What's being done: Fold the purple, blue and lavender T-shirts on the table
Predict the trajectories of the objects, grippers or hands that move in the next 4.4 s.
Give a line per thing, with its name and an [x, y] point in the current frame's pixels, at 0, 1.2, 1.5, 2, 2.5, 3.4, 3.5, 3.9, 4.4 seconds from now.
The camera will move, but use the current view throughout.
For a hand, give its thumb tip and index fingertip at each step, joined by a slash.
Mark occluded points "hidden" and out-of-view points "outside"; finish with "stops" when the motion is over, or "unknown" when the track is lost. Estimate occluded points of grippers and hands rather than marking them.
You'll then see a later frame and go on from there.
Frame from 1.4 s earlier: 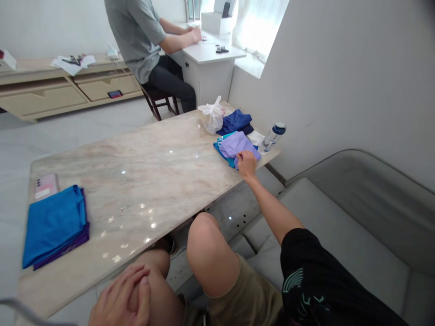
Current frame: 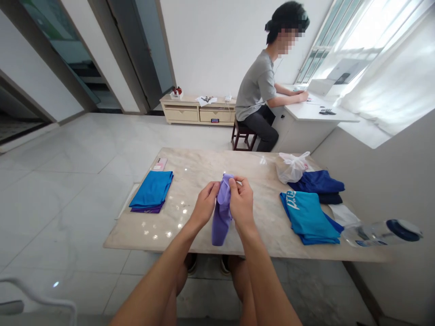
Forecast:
lavender T-shirt: [222, 210] [221, 209] [224, 225] [219, 219] [217, 197] [210, 220] [211, 218] [219, 214] [213, 209]
left hand: [220, 182]/[224, 189] [218, 189]/[222, 191] [221, 193]/[225, 195] [213, 198]/[212, 205] [176, 172]/[181, 178] [162, 171]/[163, 179] [156, 169]/[158, 178] [191, 184]/[190, 187] [158, 176]/[162, 194]
right hand: [229, 177]/[229, 180] [217, 201]/[217, 191] [228, 200]/[226, 197] [233, 194]/[227, 194] [241, 184]/[243, 186] [229, 203]/[235, 208] [233, 201]/[240, 207] [248, 208]/[243, 206] [261, 202]/[254, 195]

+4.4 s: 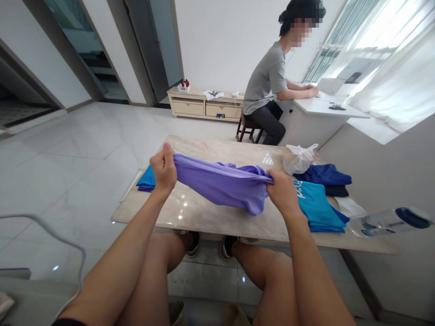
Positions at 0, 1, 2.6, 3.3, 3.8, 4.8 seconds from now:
lavender T-shirt: [223, 185] [219, 197] [229, 194] [224, 201] [229, 201] [223, 208]
left hand: [172, 144]/[175, 164] [217, 170]/[217, 173] [191, 155]/[189, 156] [228, 172]/[230, 170] [222, 198]/[220, 197] [211, 188]/[230, 171]
right hand: [269, 182]/[262, 177] [242, 165]/[240, 162] [281, 160]/[279, 166] [220, 179]/[223, 169] [252, 160]/[251, 171] [221, 197]/[227, 170]

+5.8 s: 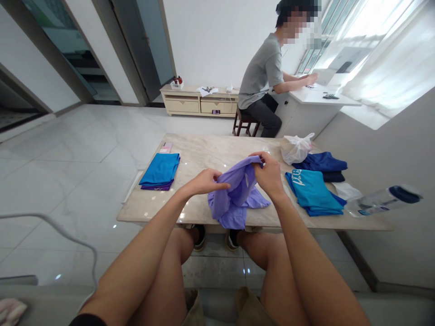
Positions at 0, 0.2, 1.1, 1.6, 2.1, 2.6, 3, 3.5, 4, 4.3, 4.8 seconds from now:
lavender T-shirt: [235, 192] [235, 192] [229, 178] [248, 179] [229, 184] [259, 173] [260, 168] [246, 187] [245, 258] [237, 250] [237, 249]
left hand: [233, 187]/[222, 189] [236, 185]/[230, 186] [195, 146]/[197, 153] [29, 70]/[31, 86] [92, 184]/[107, 180] [262, 144]/[247, 145] [252, 205]/[245, 204] [169, 127]/[167, 141] [180, 237]/[179, 245] [223, 277]/[220, 262] [215, 246]/[216, 250]
right hand: [254, 162]/[249, 158] [258, 160]/[253, 157] [260, 156]/[258, 160] [328, 165]/[325, 148] [326, 112]/[317, 111] [268, 100]/[267, 111] [271, 95]/[284, 110] [334, 151]/[319, 140] [334, 285]/[312, 275] [284, 302]/[280, 278] [279, 250]/[273, 253]

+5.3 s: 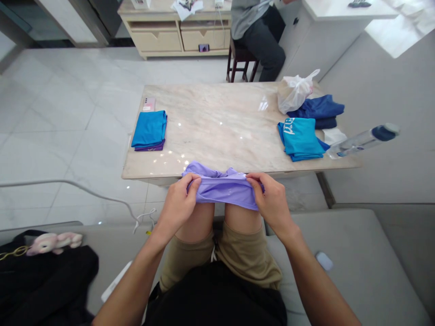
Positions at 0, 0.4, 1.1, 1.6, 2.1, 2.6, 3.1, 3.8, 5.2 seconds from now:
lavender T-shirt: [220, 187] [217, 184] [215, 188] [225, 210] [207, 212] [151, 142] [185, 168] [200, 165] [210, 195]
left hand: [200, 179]/[202, 185] [196, 180]/[199, 183] [208, 207]/[212, 199] [198, 232]/[216, 230] [214, 245]/[232, 242] [132, 210]/[136, 197] [187, 162]/[156, 116] [172, 154]/[171, 157] [92, 195]/[112, 172]
right hand: [250, 179]/[245, 180] [239, 200]/[238, 192] [245, 194]/[241, 196] [274, 254]/[269, 256] [221, 213]/[222, 209] [68, 90]/[104, 104] [196, 158]/[186, 171] unknown

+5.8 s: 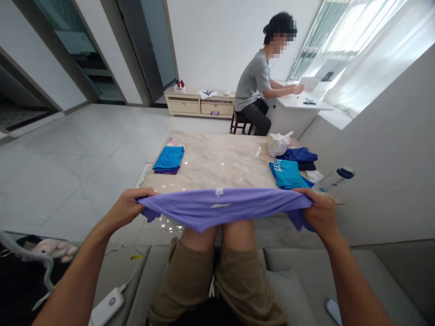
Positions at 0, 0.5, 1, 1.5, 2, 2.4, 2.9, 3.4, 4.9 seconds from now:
lavender T-shirt: [221, 206] [219, 165] [222, 170] [222, 155] [223, 166] [223, 166] [224, 153] [223, 159] [222, 173]
left hand: [156, 201]/[159, 204] [192, 156]/[189, 151] [209, 156]/[206, 150] [201, 181]/[201, 177] [191, 194]/[194, 193] [203, 186]/[204, 179] [207, 161]/[207, 155] [203, 176]/[203, 169] [202, 216]/[207, 203]
right hand: [298, 196]/[289, 193] [248, 158]/[252, 153] [232, 157]/[236, 152] [239, 184]/[239, 177] [249, 200]/[245, 200] [238, 190]/[240, 182] [235, 163]/[237, 158] [236, 178]/[239, 171] [242, 225]/[256, 210]

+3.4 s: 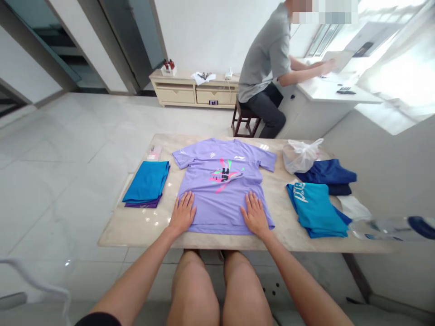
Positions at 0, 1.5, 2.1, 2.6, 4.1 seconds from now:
lavender T-shirt: [223, 183] [222, 204] stops
left hand: [195, 207]/[195, 195] outside/[192, 323] outside/[186, 321] [169, 318]/[178, 289] [173, 307]/[182, 285]
right hand: [241, 208]/[245, 196] outside outside outside outside/[282, 305]

